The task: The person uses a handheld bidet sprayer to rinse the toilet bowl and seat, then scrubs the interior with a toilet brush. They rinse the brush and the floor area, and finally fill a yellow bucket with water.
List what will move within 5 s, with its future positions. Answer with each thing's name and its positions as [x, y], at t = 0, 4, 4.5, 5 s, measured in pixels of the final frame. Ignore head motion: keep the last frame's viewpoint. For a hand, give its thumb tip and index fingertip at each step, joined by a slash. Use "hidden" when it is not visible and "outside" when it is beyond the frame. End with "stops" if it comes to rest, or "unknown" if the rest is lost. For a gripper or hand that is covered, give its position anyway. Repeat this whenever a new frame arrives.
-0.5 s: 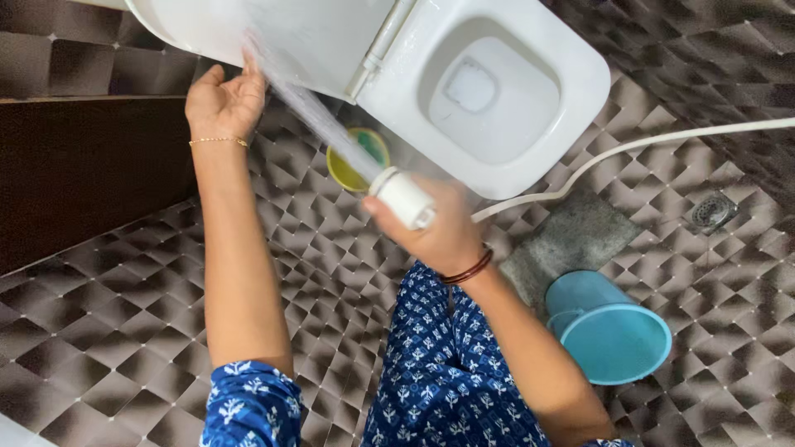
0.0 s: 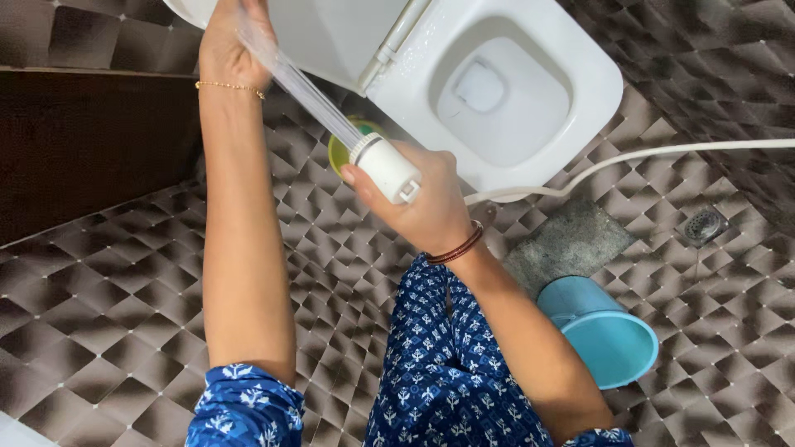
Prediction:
white handheld bidet sprayer: [388, 170] [521, 115] [449, 150] [457, 157]
right hand: [351, 177]/[362, 164] [487, 107]/[493, 137] [425, 148]/[436, 162] [433, 155]/[446, 169]

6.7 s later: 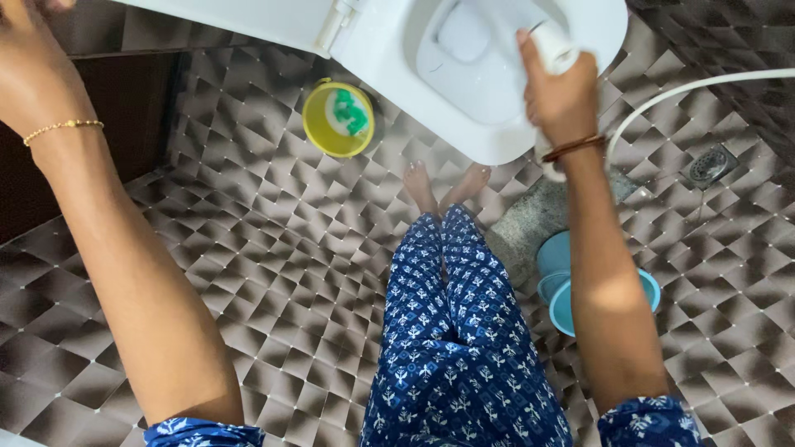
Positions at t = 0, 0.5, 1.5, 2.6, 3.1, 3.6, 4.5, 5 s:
white handheld bidet sprayer: [555, 48] [458, 159] [595, 173] [629, 77] [583, 81] [471, 158] [663, 264] [328, 243]
white toilet seat: [484, 42] [484, 42] [484, 42] [484, 42] [484, 42] [458, 56] [290, 30] [119, 8]
left hand: [13, 3]/[59, 10] [3, 34]/[39, 28] [19, 31]/[51, 29] [9, 21]/[37, 17] [44, 20]/[39, 14] [405, 151]/[398, 138] [240, 119]/[259, 113] [137, 63]/[131, 26]
right hand: [517, 36]/[523, 74] [434, 156]/[449, 167] [574, 162]/[577, 181] [608, 53]/[598, 79] [562, 65]/[571, 85] [446, 152]/[453, 155] [647, 258]/[632, 273] [288, 259]/[311, 237]

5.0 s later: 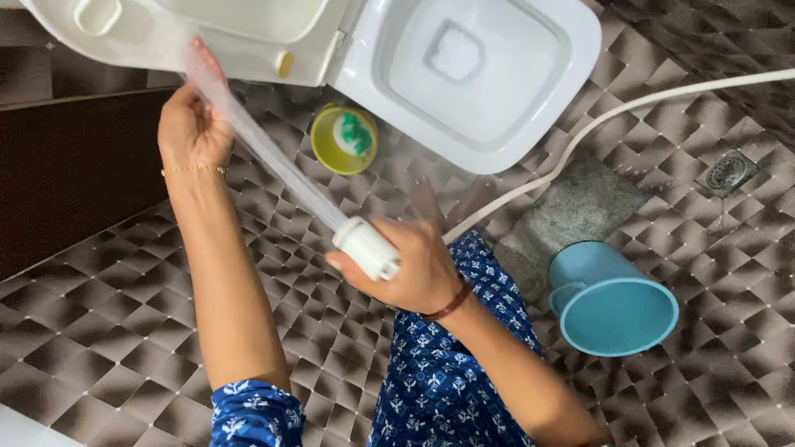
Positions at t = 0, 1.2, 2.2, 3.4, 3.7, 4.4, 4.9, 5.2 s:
white handheld bidet sprayer: [368, 248] [333, 185] [607, 95] [515, 131] [461, 171] [537, 210] [654, 154] [652, 113]
white toilet seat: [199, 31] [250, 47] stops
left hand: [197, 76]/[195, 44] [203, 99]/[211, 77] [367, 175]/[367, 157] [368, 185]/[371, 178] [369, 186]/[372, 180] [370, 188]/[375, 181] [373, 189]/[376, 182] [383, 194]/[387, 186]
right hand: [331, 262]/[351, 242] [275, 209]/[299, 173] [572, 74]/[594, 92] [483, 119]/[486, 151] [436, 162]/[446, 170] [517, 201]/[531, 214] [633, 140]/[623, 156] [628, 90]/[623, 123]

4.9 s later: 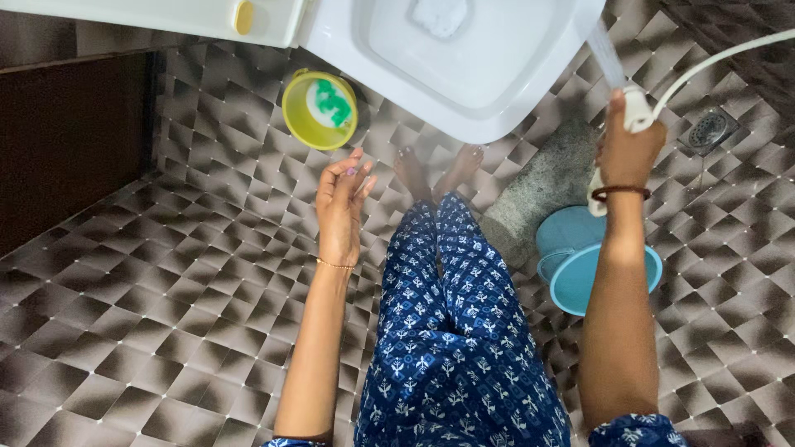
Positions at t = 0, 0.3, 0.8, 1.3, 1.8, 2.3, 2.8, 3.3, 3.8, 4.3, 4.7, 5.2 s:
white handheld bidet sprayer: [636, 109] [633, 65] [485, 74] [512, 162] [545, 139] [504, 63] [604, 81] [542, 123] [549, 95] [552, 91] [545, 82] [551, 107]
left hand: [351, 172]/[354, 164] [362, 177]/[366, 167] [355, 175]/[359, 168] [360, 177]/[361, 168] [362, 182]/[363, 173] [363, 184]/[358, 173] [360, 187]/[352, 173] [363, 187]/[355, 173] [361, 190]/[355, 176] [362, 190]/[357, 176] [365, 191]/[360, 178] [368, 200]/[370, 189]
right hand: [615, 96]/[605, 115] [608, 42]/[605, 79] [453, 71]/[474, 97] [489, 161]/[497, 172] [519, 135]/[534, 159] [476, 53]/[489, 79] [581, 67]/[580, 100] [515, 115]/[528, 146] [521, 81]/[529, 118] [522, 77]/[528, 107] [512, 73]/[520, 101] [522, 102]/[534, 119]

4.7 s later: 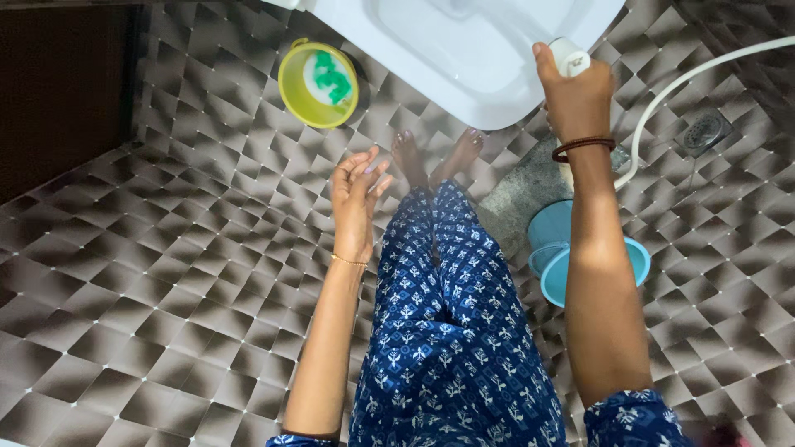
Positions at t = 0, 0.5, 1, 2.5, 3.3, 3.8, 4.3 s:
white handheld bidet sprayer: [569, 58] [571, 86] [437, 182] [347, 32] [304, 18] [305, 35] [338, 33]
left hand: [370, 170]/[364, 156] [373, 180]/[375, 169] [354, 214]/[356, 200] [326, 94]/[319, 84] [299, 91]/[289, 81] [293, 87]/[281, 76] [286, 86]/[273, 73]
right hand: [534, 47]/[539, 78] [542, 80]/[551, 99] [418, 192]/[432, 181] [333, 29]/[345, 36] [301, 27]/[309, 24] [304, 43]/[310, 37] [333, 40]/[340, 37]

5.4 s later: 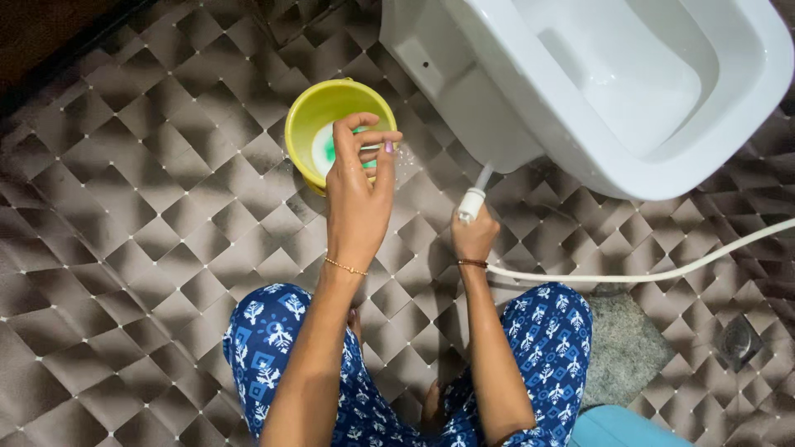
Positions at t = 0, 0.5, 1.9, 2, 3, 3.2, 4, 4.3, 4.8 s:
white handheld bidet sprayer: [471, 206] [429, 224] [470, 217] [480, 236] [505, 254] [532, 242] [504, 209] [490, 206] [600, 248]
left hand: [386, 147]/[372, 118] [390, 142]/[378, 116] [406, 161]/[401, 135] [406, 162]/[401, 136] [531, 242]/[600, 211] [526, 242]/[594, 207] [474, 268]/[476, 245] [474, 266]/[476, 241] [483, 270]/[491, 243]
right hand: [457, 208]/[469, 206] [421, 230]/[430, 226] [455, 208]/[459, 213] [465, 225]/[468, 234] [494, 248]/[493, 244] [523, 238]/[514, 240] [494, 207]/[488, 213] [478, 210]/[477, 216] [601, 246]/[579, 258]

